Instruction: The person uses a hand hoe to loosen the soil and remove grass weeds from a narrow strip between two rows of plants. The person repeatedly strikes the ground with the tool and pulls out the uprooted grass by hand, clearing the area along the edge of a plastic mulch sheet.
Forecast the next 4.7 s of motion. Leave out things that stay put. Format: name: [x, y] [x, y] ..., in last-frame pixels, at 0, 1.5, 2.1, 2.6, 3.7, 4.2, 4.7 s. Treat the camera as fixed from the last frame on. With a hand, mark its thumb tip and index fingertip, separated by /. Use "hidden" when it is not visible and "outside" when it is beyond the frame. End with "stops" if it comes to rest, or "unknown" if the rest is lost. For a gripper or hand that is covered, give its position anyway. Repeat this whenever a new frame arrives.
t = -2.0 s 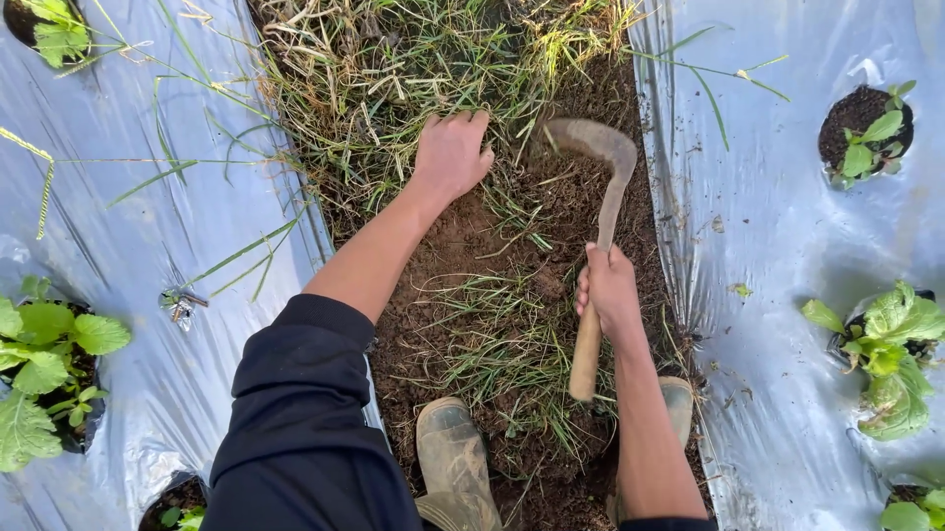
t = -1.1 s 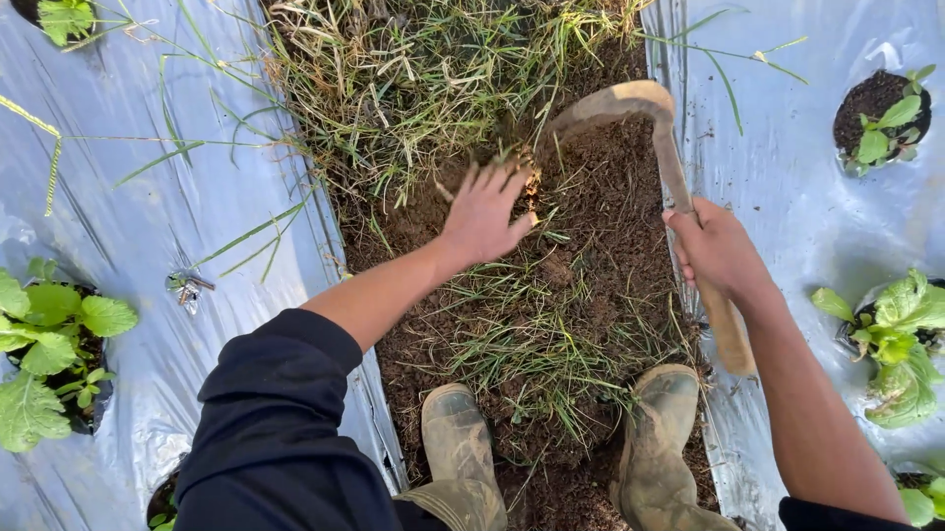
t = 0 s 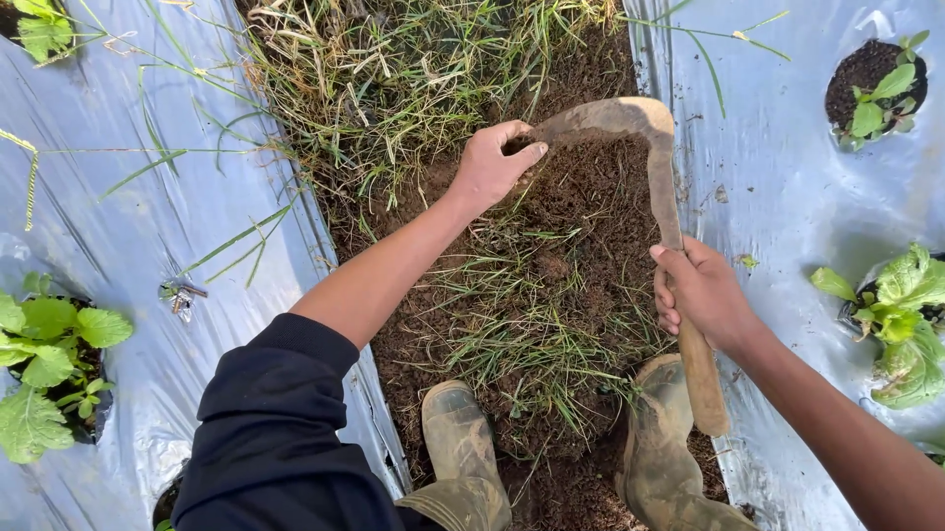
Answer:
curved hand hoe with wooden handle: [670, 233] [595, 167] [564, 195] [573, 170] [581, 174] [611, 168] [644, 63]
clump of grass weeds: [470, 124] [435, 113] [440, 114] [436, 117] [436, 121] [445, 127] [457, 151]
left hand: [540, 152]/[540, 147] [446, 137]/[449, 131] [458, 137]/[452, 136] [452, 140]/[448, 141] [451, 144]/[447, 144] [457, 148]/[452, 142] [464, 153]/[460, 171]
right hand: [656, 249]/[647, 264] [573, 184]/[569, 194] [555, 211]/[551, 225] [560, 188]/[557, 204] [574, 191]/[574, 205] [608, 188]/[603, 201] [630, 81]/[650, 101]

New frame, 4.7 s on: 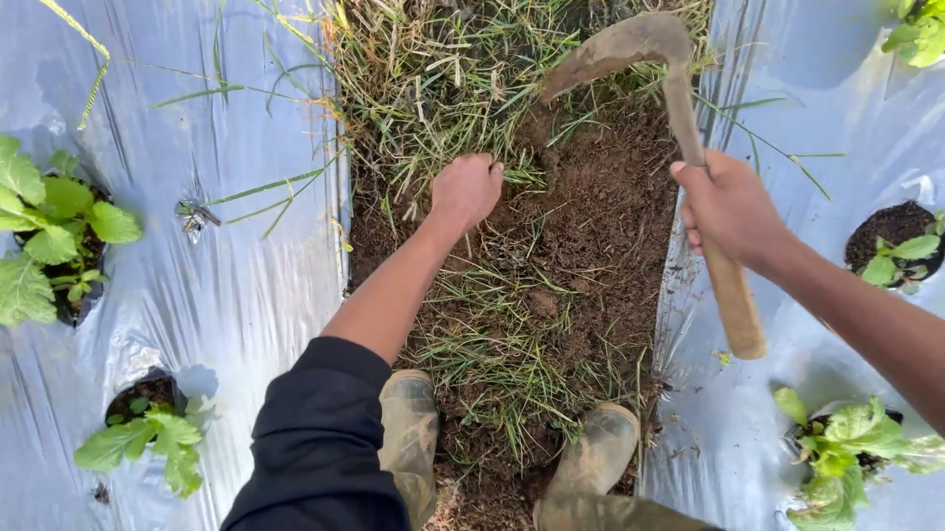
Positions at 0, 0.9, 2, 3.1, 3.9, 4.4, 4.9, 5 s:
curved hand hoe with wooden handle: [692, 155] [614, 233] [606, 232] [598, 256] [651, 230] [624, 223] [627, 279] [657, 262]
clump of grass weeds: [495, 165] [501, 172] [500, 170] [479, 184] [536, 216] hidden hidden hidden
left hand: [500, 167]/[491, 182] [498, 179]/[502, 205] [495, 177]/[505, 189] [473, 174]/[472, 198] [525, 225]/[521, 210] [543, 150]/[539, 130] [588, 232]/[589, 190] [601, 261]/[604, 224]
right hand: [674, 166]/[685, 191] [602, 247]/[594, 256] [590, 245]/[588, 259] [589, 268]/[583, 279] [637, 247]/[625, 246] [607, 234]/[599, 240] [618, 294]/[604, 295] [644, 276]/[630, 275]

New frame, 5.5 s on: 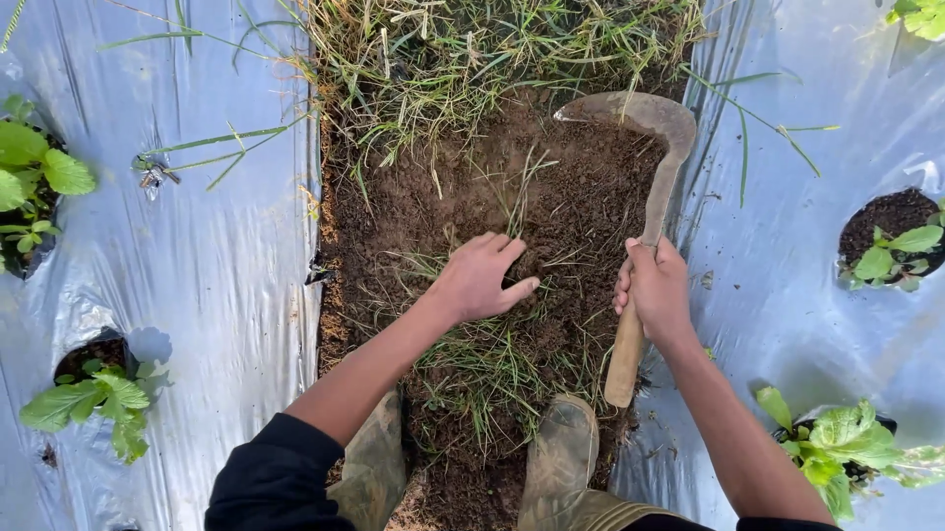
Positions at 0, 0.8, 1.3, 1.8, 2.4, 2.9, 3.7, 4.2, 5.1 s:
curved hand hoe with wooden handle: [651, 230] [628, 272] [578, 201] [602, 189] [569, 208] [564, 217] [555, 216] [555, 186] [563, 202]
left hand: [541, 286]/[524, 253] [509, 245]/[505, 218] [507, 268]/[484, 250] [477, 208]/[449, 168] [486, 207]/[451, 170] [474, 208]/[447, 175] [469, 201]/[434, 174] stops
right hand: [635, 244]/[627, 244] [618, 288]/[605, 289] [563, 215]/[555, 221] [584, 208]/[576, 204] [555, 222]/[547, 229] [550, 232]/[543, 232] [540, 226]/[533, 236] [543, 198]/[535, 207] [551, 214]/[544, 222]

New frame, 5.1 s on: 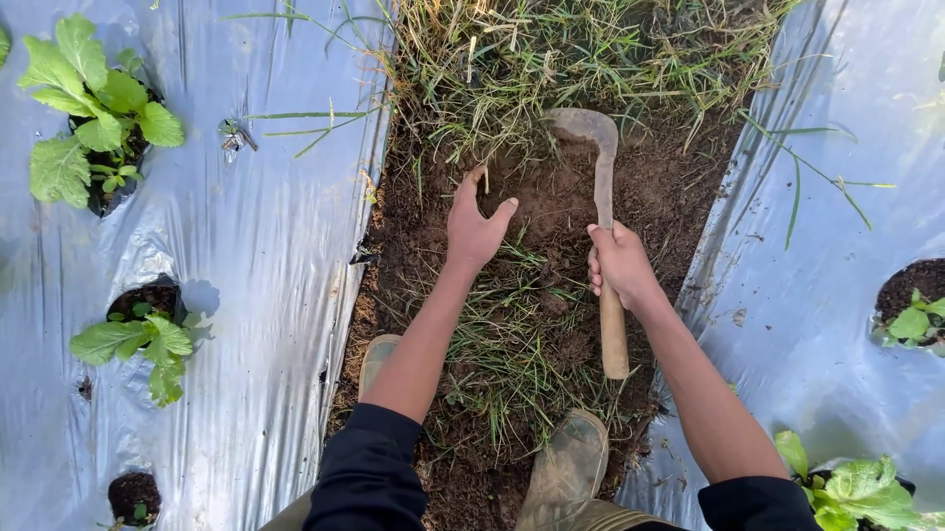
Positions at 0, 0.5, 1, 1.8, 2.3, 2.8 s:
curved hand hoe with wooden handle: [605, 218] [602, 287] [621, 241] [609, 251] [647, 271] [612, 303]
left hand: [513, 198]/[483, 168] [506, 187]/[486, 159] [513, 233]/[527, 218] [503, 212]/[504, 192] [533, 235]/[533, 209] [529, 236]/[529, 221]
right hand: [593, 227]/[584, 234] [601, 308]/[591, 306] [607, 258]/[602, 265] [600, 264]/[589, 265] [636, 291]/[624, 286] [602, 319]/[599, 331]

